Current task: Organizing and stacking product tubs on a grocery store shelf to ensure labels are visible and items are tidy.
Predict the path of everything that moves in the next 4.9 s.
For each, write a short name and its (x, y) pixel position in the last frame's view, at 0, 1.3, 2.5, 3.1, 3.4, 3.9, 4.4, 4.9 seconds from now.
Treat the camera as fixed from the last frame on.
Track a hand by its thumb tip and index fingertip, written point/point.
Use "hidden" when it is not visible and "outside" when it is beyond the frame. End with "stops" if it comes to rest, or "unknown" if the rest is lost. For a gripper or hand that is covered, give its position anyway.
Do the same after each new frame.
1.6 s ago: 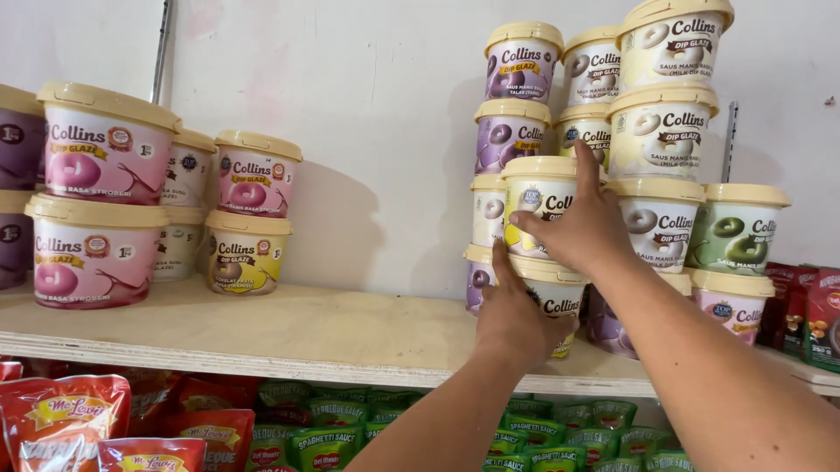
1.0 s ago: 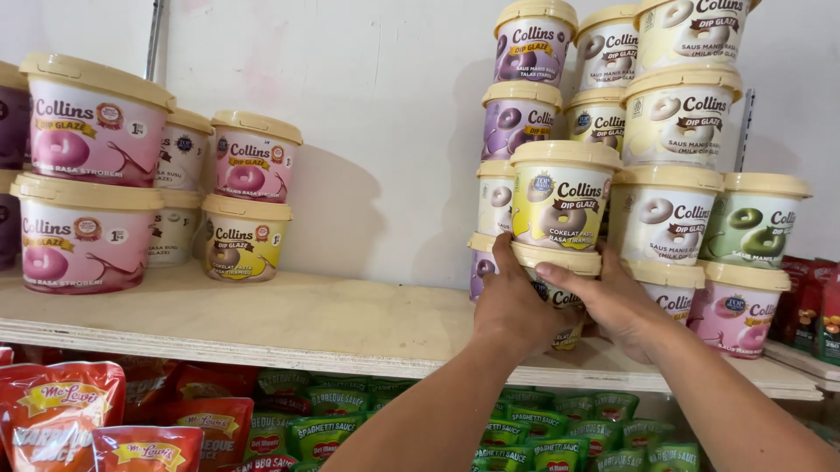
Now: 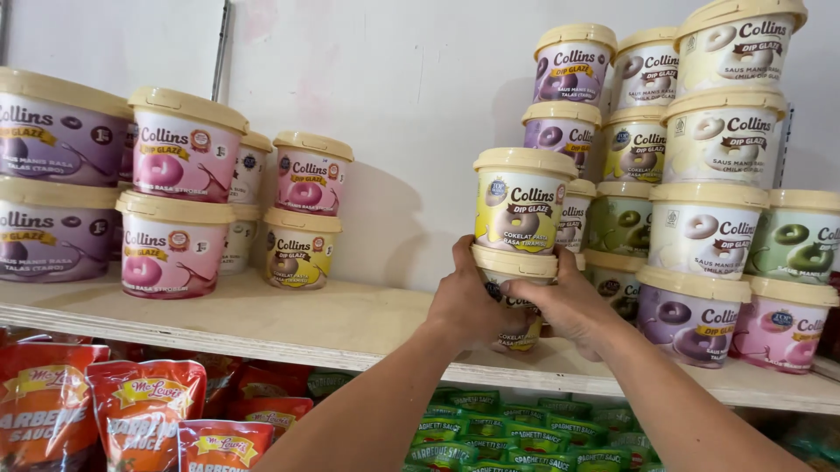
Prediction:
large yellow tiramisu glaze tub: (521, 202) (379, 178) (315, 169) (315, 168) (311, 167) (319, 168) stops
large yellow tiramisu glaze tub: (513, 299) (369, 281) (304, 268) (303, 267) (302, 270) stops
left hand: (524, 314)/(470, 242) (370, 299)/(324, 221) (291, 314)/(266, 266) (280, 293)/(251, 271) (322, 202)/(278, 172) (321, 211)/(304, 205) (334, 213)/(301, 198) (331, 216)/(299, 197)
right hand: (487, 286)/(538, 254) (338, 266)/(404, 231) (240, 281)/(340, 234) (253, 308)/(320, 265) (244, 308)/(307, 270) (247, 303)/(303, 277) (247, 298)/(320, 276) (260, 293)/(333, 280)

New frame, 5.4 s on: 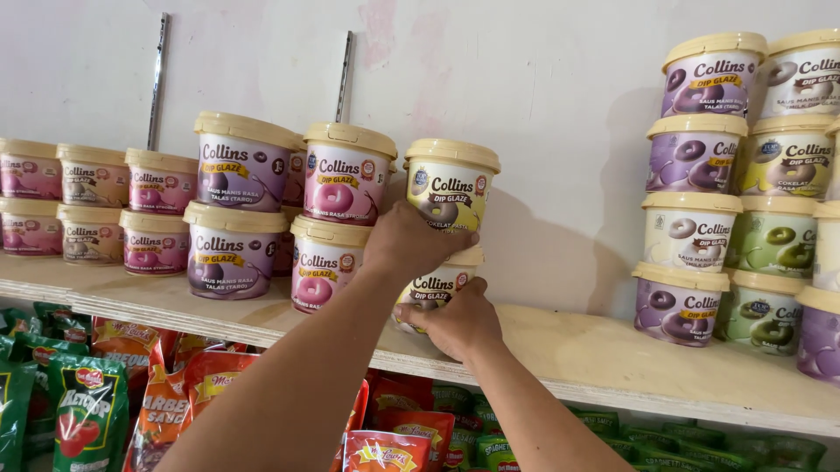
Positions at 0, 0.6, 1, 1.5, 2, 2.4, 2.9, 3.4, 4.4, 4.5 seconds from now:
large yellow tiramisu glaze tub: (436, 288) (446, 289) (452, 283) (423, 287) stops
small purple taro glaze tub: (710, 76) (710, 76) (710, 76) (710, 76) (699, 82) (697, 84) (705, 76) (706, 68) (629, 182) (620, 209)
left hand: (483, 243)/(427, 226) (485, 238)/(413, 224) (474, 242)/(405, 212) (619, 368)/(560, 346) (660, 367)/(587, 347) (642, 301)/(590, 246) (614, 290)/(573, 243) (610, 299)/(572, 257) (596, 317)/(547, 256) (586, 330)/(535, 269)
right hand: (399, 308)/(459, 297) (410, 310)/(460, 299) (430, 319)/(484, 291) (625, 213)/(686, 156) (683, 119)/(759, 35) (684, 103)/(751, 22) (689, 96)/(741, 31) (712, 52)/(758, 23) (669, 161)/(704, 141) (659, 190)/(689, 168)

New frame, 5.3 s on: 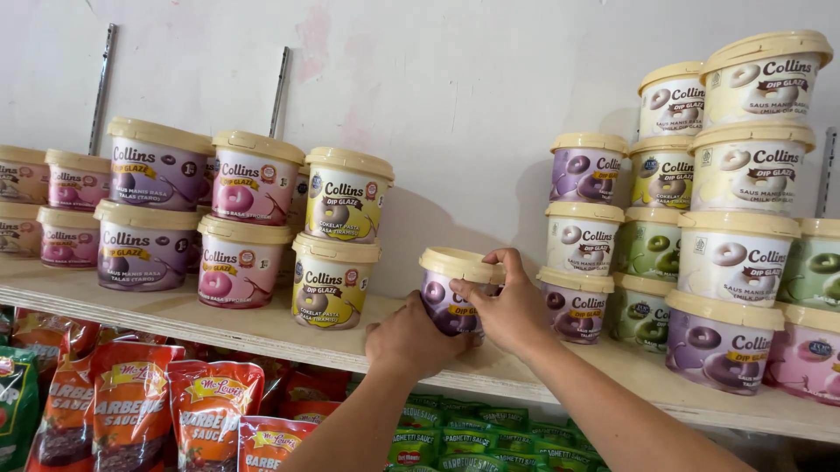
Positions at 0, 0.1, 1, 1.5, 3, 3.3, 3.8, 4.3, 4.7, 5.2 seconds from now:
small purple taro glaze tub: (458, 294) (455, 300) (447, 304) (451, 303) (441, 291) (427, 282) (420, 275) stops
left hand: (473, 338)/(418, 307) (471, 343)/(422, 319) (474, 347)/(416, 324) (476, 346)/(419, 323) (432, 257)/(435, 261) (417, 244)/(423, 253) (408, 237)/(411, 247) (411, 244)/(414, 250) (408, 244)/(413, 248) (406, 238)/(409, 250)
right hand: (452, 283)/(484, 264) (449, 289)/(481, 270) (433, 265)/(460, 269) (443, 290)/(464, 269) (459, 283)/(468, 258) (444, 269)/(451, 254) (438, 265)/(437, 244) (446, 268)/(438, 244) (454, 267)/(444, 246) (452, 266)/(443, 248)

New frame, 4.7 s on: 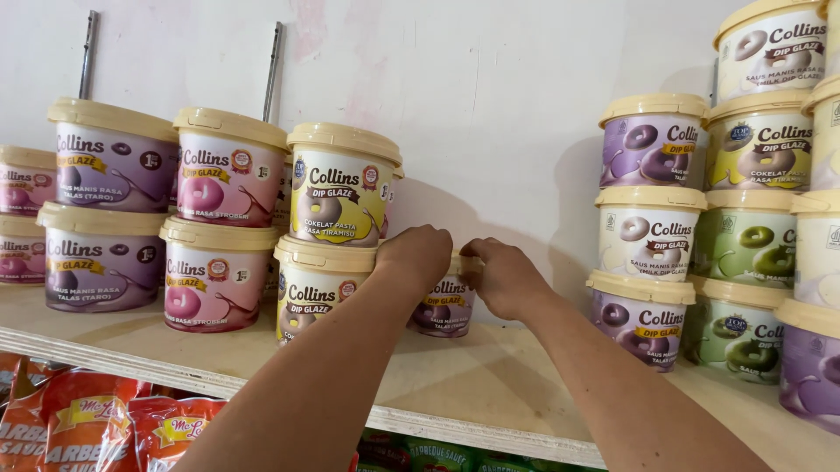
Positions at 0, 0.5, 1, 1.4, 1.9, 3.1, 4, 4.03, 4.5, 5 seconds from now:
small purple taro glaze tub: (651, 142) (651, 142) (651, 142) (651, 142) (638, 150) (638, 138) (574, 151) (569, 154) (523, 217) (504, 289)
left hand: (419, 255)/(425, 259) (416, 247)/(421, 263) (417, 254)/(421, 267) (443, 277)/(436, 266) (591, 282)/(567, 214) (656, 232)/(655, 179) (596, 238)/(606, 179) (597, 246)/(601, 184) (553, 316)/(553, 240) (529, 359)/(522, 293)
right hand: (480, 284)/(466, 256) (478, 283)/(465, 259) (481, 284)/(466, 259) (485, 278)/(480, 244) (605, 189)/(642, 134) (647, 119)/(663, 99) (597, 136)/(609, 105) (591, 139)/(604, 109) (541, 206)/(560, 177) (514, 275)/(534, 248)

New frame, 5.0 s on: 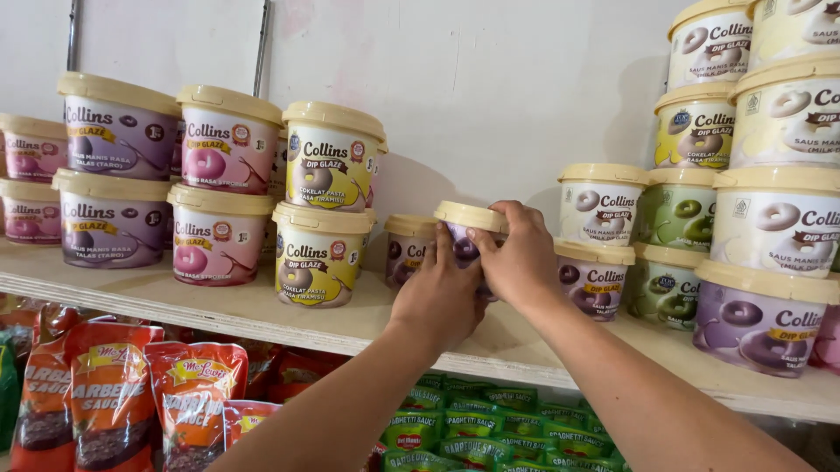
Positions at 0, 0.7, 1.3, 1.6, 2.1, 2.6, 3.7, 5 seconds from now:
small purple taro glaze tub: (469, 249) (466, 280) (475, 282) (480, 285) (480, 286) (484, 286) (476, 213) (429, 185)
left hand: (482, 301)/(480, 249) (477, 301)/(423, 261) (474, 295)/(431, 271) (498, 306)/(444, 283) (501, 318)/(446, 287) (492, 315)/(444, 290) (489, 246)/(441, 201) (444, 207)/(397, 172)
right hand: (473, 234)/(491, 212) (485, 248)/(499, 224) (531, 245)/(540, 228) (498, 261)/(514, 241) (499, 266)/(519, 241) (481, 288)/(519, 232) (465, 191)/(512, 167) (425, 164)/(463, 150)

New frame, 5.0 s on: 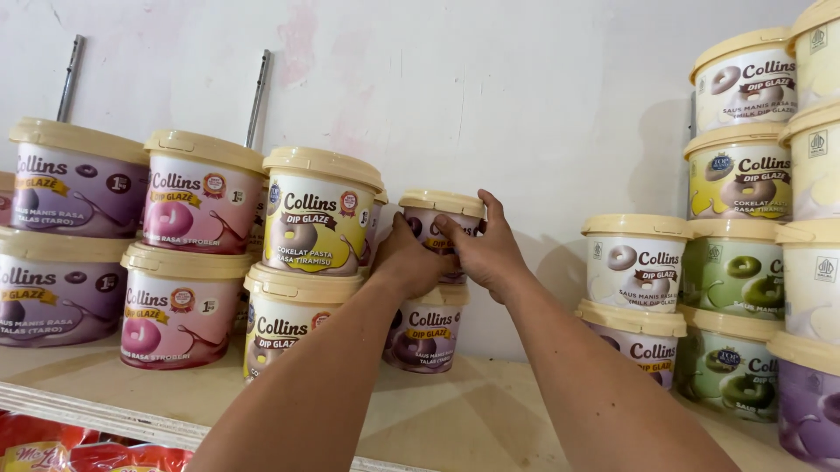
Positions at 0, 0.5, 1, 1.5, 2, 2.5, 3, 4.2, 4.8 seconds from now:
small white milk glaze tub: (635, 262) (635, 262) (635, 262) (635, 262) (635, 262) (635, 262) (635, 262) (657, 265) (652, 269)
small purple taro glaze tub: (633, 347) (633, 347) (633, 347) (633, 347) (633, 347) (633, 347) (635, 369) (656, 367) (652, 377)
left hand: (459, 265)/(399, 220) (448, 271)/(391, 227) (462, 307)/(393, 258) (463, 314)/(409, 288) (466, 314)/(409, 288) (525, 313)/(444, 244) (684, 364)/(588, 297) (673, 346)/(612, 303) (663, 355)/(604, 310)
right hand: (434, 212)/(479, 193) (431, 220)/(471, 204) (418, 245)/(470, 208) (419, 246)/(466, 206) (418, 247)/(470, 205) (537, 243)/(580, 197) (661, 322)/(720, 280) (666, 334)/(699, 317) (663, 345)/(705, 324)

